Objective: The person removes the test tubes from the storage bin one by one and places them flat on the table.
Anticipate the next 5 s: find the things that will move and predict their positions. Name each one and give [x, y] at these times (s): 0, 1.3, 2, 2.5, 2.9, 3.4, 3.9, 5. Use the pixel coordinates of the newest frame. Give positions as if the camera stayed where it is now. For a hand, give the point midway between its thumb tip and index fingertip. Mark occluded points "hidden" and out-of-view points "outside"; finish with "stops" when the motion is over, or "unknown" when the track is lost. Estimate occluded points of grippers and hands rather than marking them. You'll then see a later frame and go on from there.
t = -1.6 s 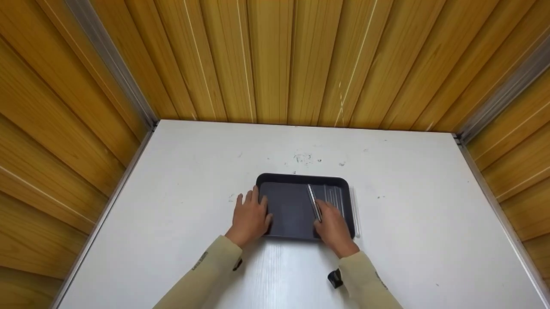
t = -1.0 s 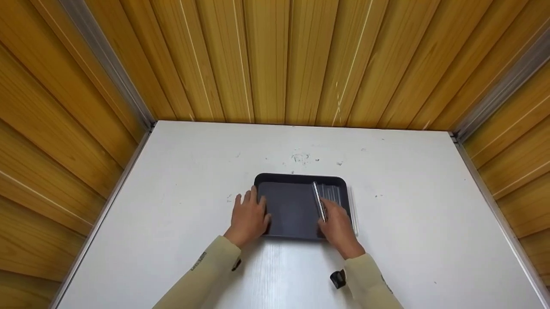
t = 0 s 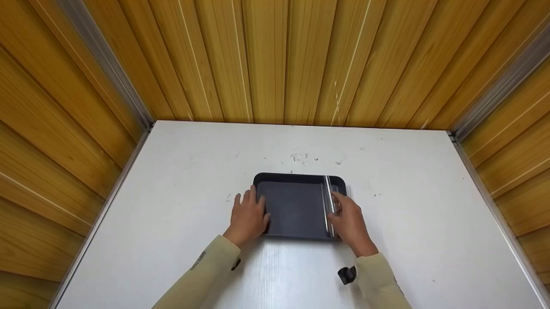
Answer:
clear glass test tube: [330, 204] [349, 199] [356, 202] [358, 208] stops
right hand: [335, 205] [355, 201] [363, 205] [364, 208] [366, 211] [363, 212] [362, 212] [354, 203]

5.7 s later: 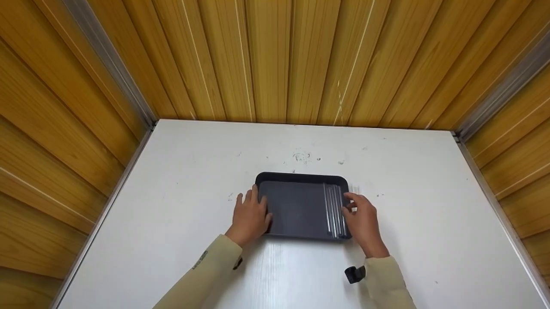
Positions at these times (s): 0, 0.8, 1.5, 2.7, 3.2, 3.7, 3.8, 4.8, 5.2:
right hand: [348, 203] [337, 207] [332, 211] [323, 213] [323, 213] [322, 212] [322, 211] [332, 208] [337, 205]

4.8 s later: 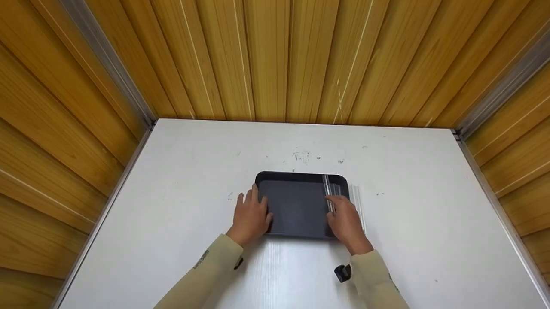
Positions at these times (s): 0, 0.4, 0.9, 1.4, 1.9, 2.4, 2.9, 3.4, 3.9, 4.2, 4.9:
clear glass test tube: [330, 201] [334, 203] [345, 202] [354, 200] [362, 202] [365, 206] stops
right hand: [332, 207] [337, 204] [346, 203] [356, 204] [364, 205] [367, 208] [368, 211] [371, 212] [371, 211] [370, 209] [360, 201]

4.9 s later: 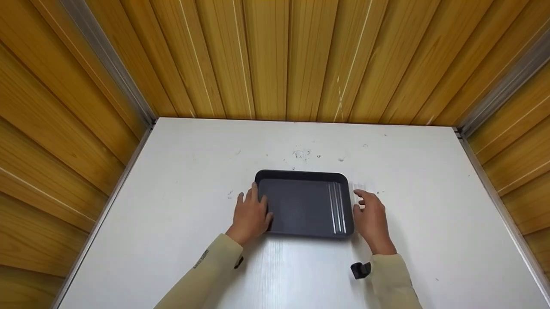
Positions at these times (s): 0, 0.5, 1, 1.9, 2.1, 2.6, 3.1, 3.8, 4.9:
right hand: [360, 200] [353, 199] [346, 200] [340, 203] [338, 204] [336, 207] stops

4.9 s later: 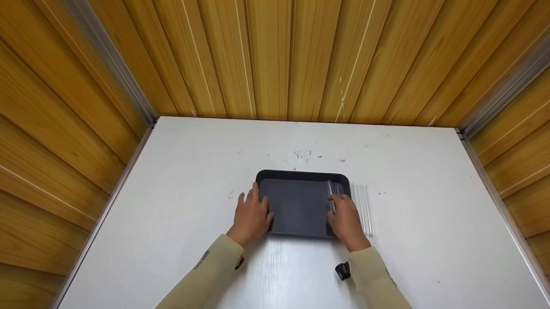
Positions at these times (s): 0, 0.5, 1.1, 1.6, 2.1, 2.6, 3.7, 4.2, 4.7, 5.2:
clear glass test tube: [333, 203] [335, 203] [342, 204] [350, 204] [357, 203] [361, 204] [369, 207] [372, 208] stops
right hand: [334, 207] [336, 205] [343, 203] [349, 203] [357, 202] [362, 203] [370, 207] [374, 207] stops

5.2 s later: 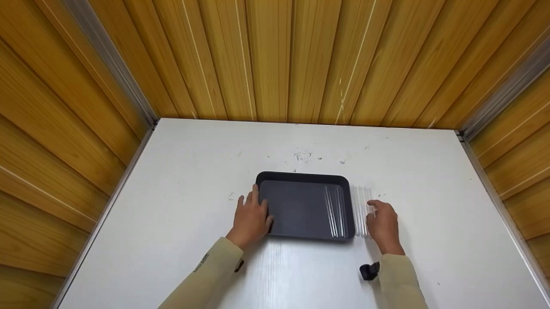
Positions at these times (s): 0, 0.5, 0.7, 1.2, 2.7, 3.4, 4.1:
right hand: [375, 209] [370, 205] [366, 203] [356, 203] [331, 212] stops

